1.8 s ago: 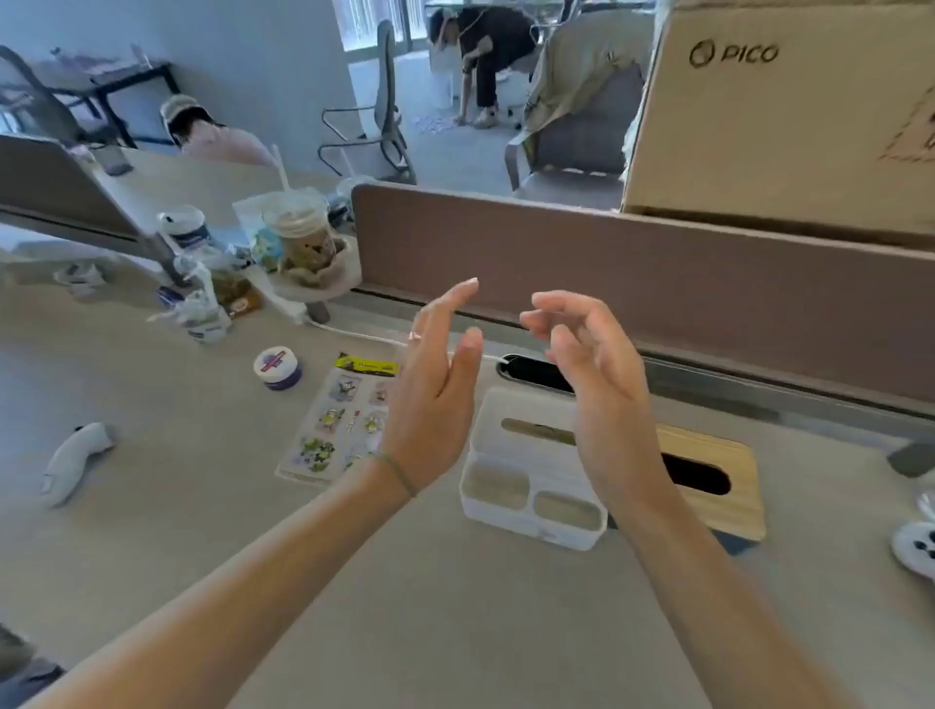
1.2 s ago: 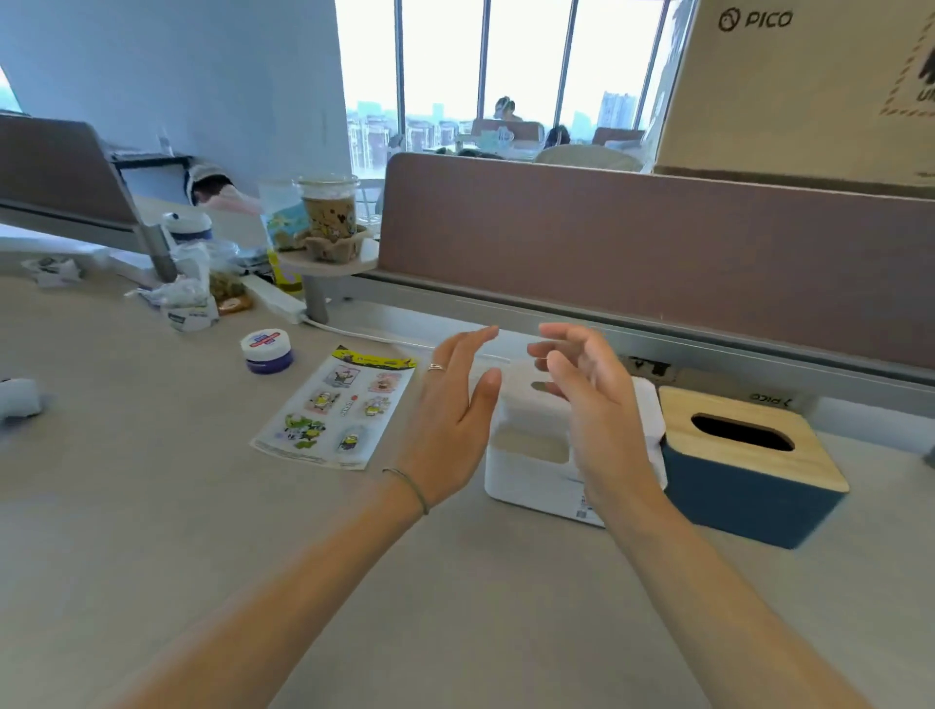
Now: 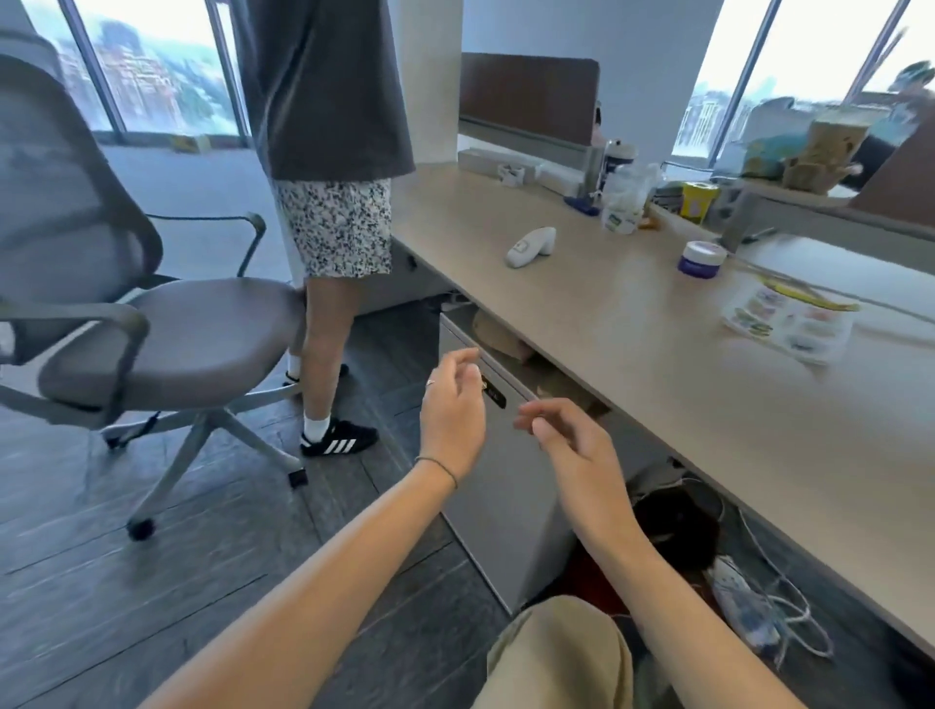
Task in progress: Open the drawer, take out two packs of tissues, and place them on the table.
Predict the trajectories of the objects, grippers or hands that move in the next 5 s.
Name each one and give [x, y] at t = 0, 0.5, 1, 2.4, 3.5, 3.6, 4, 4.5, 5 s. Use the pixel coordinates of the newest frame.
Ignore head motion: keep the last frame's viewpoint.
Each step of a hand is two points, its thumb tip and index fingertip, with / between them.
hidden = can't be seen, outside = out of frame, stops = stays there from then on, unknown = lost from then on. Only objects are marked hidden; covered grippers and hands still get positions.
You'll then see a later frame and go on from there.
beige cabinet drawer: [497, 417] [497, 417] [502, 405] [433, 450] [397, 479] stops
green tissue pack: hidden hidden hidden [467, 440] [436, 454] [410, 464] [405, 456] [395, 452] [394, 462]
green tissue pack: hidden hidden hidden [493, 410] [493, 410] [493, 410] [485, 410] [461, 407] [446, 371]
left hand: [469, 368]/[481, 354] [469, 392]/[476, 402] [478, 380]/[484, 399] [328, 449]/[333, 469] [413, 492]/[469, 440] [401, 490]/[452, 433] [404, 485]/[431, 425] [399, 485]/[412, 409] [396, 486]/[408, 415]
right hand: [537, 423]/[518, 414] [570, 454]/[571, 463] [562, 455]/[561, 461] [384, 557]/[413, 542] [519, 426]/[520, 450] [511, 423]/[512, 449] [488, 434]/[486, 410] [456, 448]/[459, 407] [445, 399]/[448, 359]

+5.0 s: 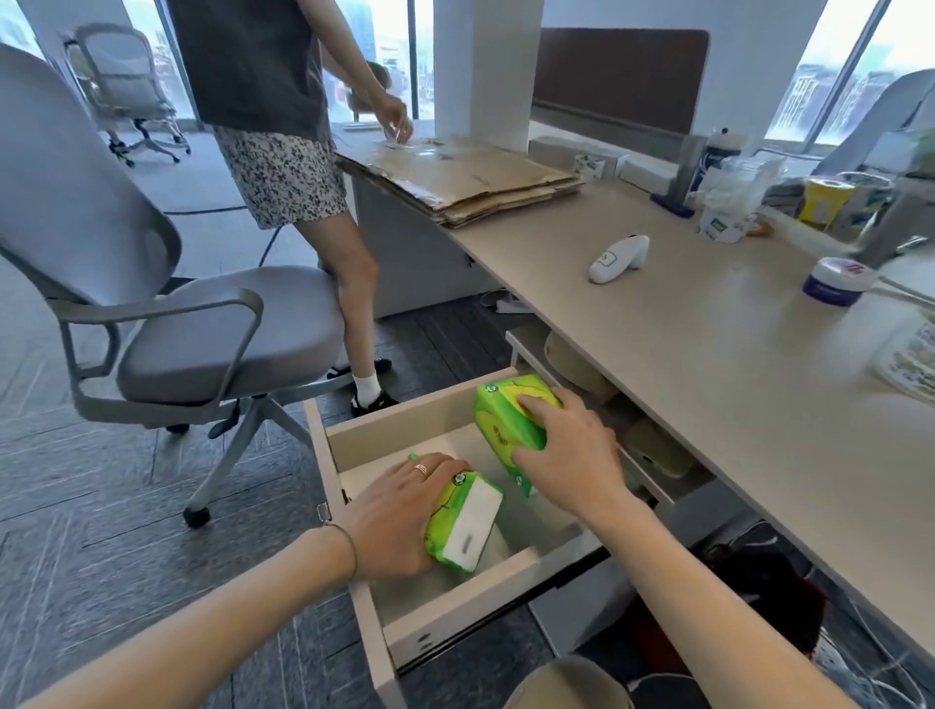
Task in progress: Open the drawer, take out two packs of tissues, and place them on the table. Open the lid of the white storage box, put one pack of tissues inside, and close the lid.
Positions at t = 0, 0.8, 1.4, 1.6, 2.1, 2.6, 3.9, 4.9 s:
green tissue pack: [450, 512] [647, 341] [743, 378] [750, 387] [738, 369] stops
green tissue pack: [523, 427] [895, 391] outside outside outside stops
left hand: [453, 549]/[470, 460] [690, 386]/[696, 262] [828, 411]/[820, 319] outside/[887, 291] outside outside outside outside
right hand: [516, 451]/[519, 398] [897, 428]/[890, 338] outside outside outside outside outside outside

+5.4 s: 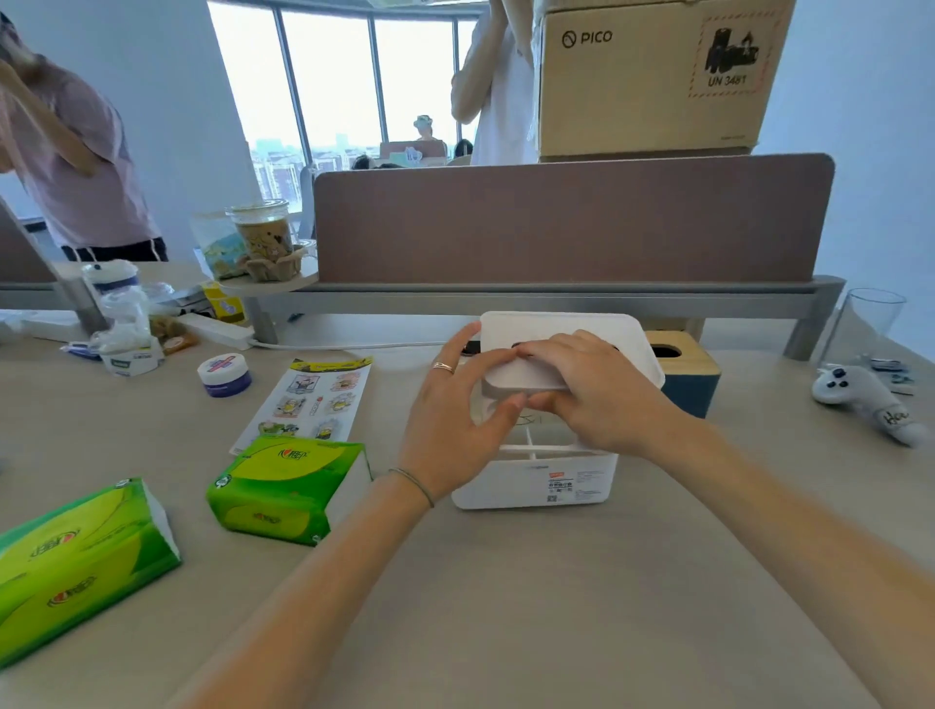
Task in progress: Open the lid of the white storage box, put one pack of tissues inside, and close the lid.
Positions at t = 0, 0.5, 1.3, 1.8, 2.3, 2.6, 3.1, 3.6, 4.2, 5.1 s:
green tissue pack: [289, 488] [289, 488] [289, 488] [289, 488] [289, 488] [289, 488] [301, 484] [386, 382] [528, 365] [540, 389]
white slotted lid: [562, 365] [802, 449] [849, 528] [790, 516] stops
left hand: [523, 391]/[515, 352] [727, 469]/[714, 397] [780, 532]/[764, 475] [714, 435]/[702, 414] [445, 410]/[442, 392] [305, 435]/[309, 407] [265, 445]/[275, 424] [338, 341]/[348, 331] [485, 323]/[491, 320] [539, 357]/[527, 357]
right hand: [518, 393]/[512, 350] [749, 468]/[705, 415] [791, 532]/[754, 482] [720, 457]/[701, 432] [455, 433]/[436, 415] [338, 475]/[326, 432] [297, 523]/[309, 423] [398, 401]/[394, 330] [560, 379]/[536, 321] [590, 383]/[572, 332]

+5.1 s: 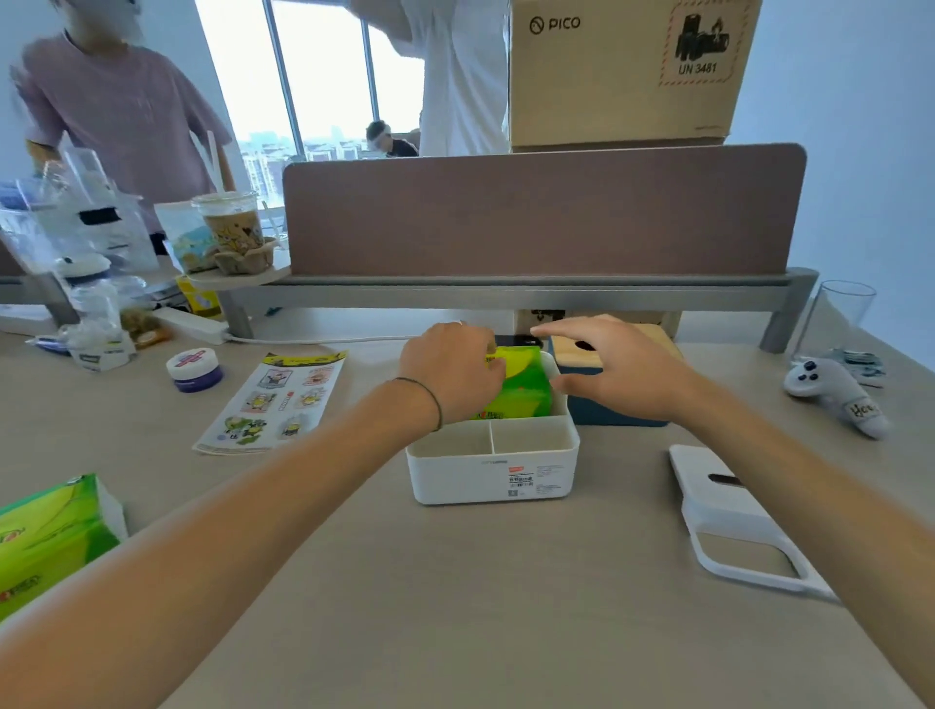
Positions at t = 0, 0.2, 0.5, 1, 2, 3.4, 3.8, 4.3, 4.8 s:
green tissue pack: [504, 383] [490, 383] stops
white slotted lid: [745, 515] [745, 515] [745, 515] [829, 531] [544, 378] [486, 395] stops
left hand: [499, 351]/[490, 350] [590, 359]/[585, 350] [727, 451]/[725, 430] [759, 517]/[764, 478] [510, 375]/[522, 349] [473, 370]/[468, 354] [475, 378]/[470, 362] [482, 383]/[474, 355] [427, 396]/[419, 366]
right hand: [549, 377]/[533, 325] [611, 395]/[592, 346] [757, 471]/[730, 435] [812, 528]/[796, 498] [554, 384]/[548, 362] [506, 372]/[500, 364] [493, 383]/[493, 356] [492, 384]/[492, 359] [537, 416]/[545, 376]

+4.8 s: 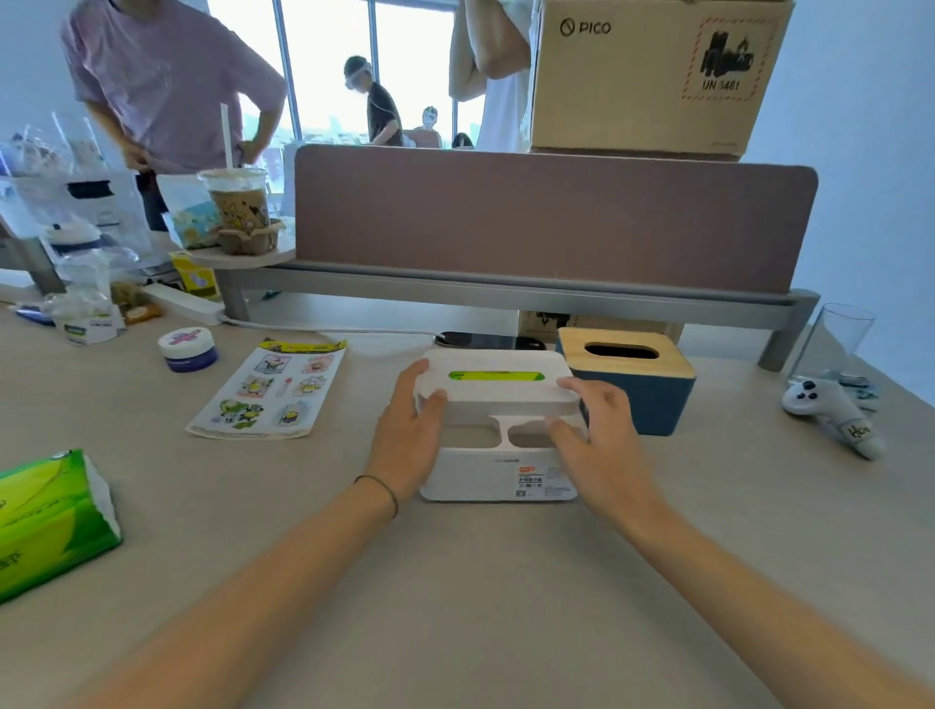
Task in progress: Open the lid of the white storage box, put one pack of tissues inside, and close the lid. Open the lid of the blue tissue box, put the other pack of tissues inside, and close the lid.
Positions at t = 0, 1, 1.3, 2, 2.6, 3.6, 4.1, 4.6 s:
green tissue pack: [497, 377] [439, 314] stops
white storage box: [500, 453] [436, 369] stops
white slotted lid: [498, 395] [438, 325] stops
blue tissue box: [636, 398] [636, 398] [636, 398] [619, 395] [622, 408] [622, 471] stops
wooden slotted lid: [624, 351] [624, 351] [624, 351] [619, 350] [624, 358] [623, 411] [625, 413] [626, 396]
left hand: [437, 390]/[430, 359] [421, 331]/[409, 314] [418, 329]/[408, 315] [606, 380]/[598, 341] [606, 398]/[604, 356] [594, 481]/[548, 358] [592, 471]/[566, 374] [599, 472]/[557, 366]
right hand: [550, 416]/[559, 377] [439, 357]/[474, 316] [440, 358]/[473, 317] [603, 393]/[603, 352] [617, 399]/[616, 356] [593, 390]/[617, 437] [593, 399]/[588, 401] [594, 379]/[603, 425]

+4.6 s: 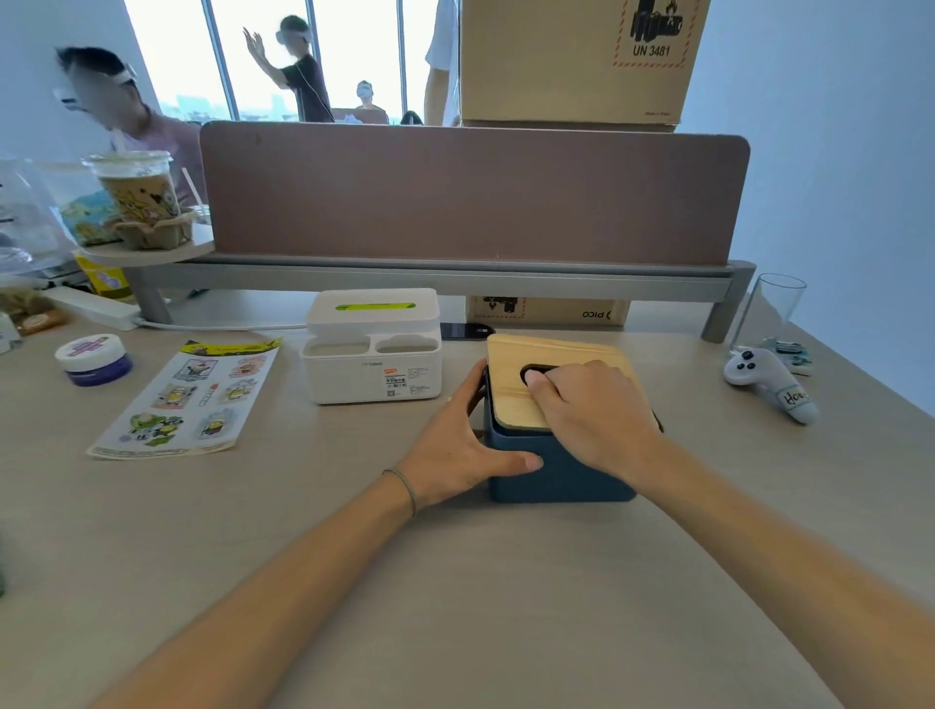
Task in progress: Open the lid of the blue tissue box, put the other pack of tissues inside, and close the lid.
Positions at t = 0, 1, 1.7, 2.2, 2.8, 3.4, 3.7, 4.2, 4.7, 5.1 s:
green tissue pack: outside outside outside outside outside outside outside outside [18, 523] [219, 442]
blue tissue box: [561, 456] [542, 421] stops
wooden slotted lid: [562, 383] [847, 467] [816, 509] [821, 516] [849, 541] hidden hidden hidden hidden hidden
left hand: [541, 464]/[496, 354] [832, 530]/[784, 415] [815, 568]/[758, 480] [816, 560]/[795, 460] [580, 398]/[579, 356] [157, 453]/[165, 410] outside outside outside [190, 490]/[184, 374]
right hand: [531, 368]/[544, 414] [805, 447]/[834, 491] [805, 505]/[771, 484] [810, 498]/[778, 459] [605, 401]/[581, 356] [232, 443]/[199, 397] [34, 502]/outside outside outside [214, 486]/[192, 400]

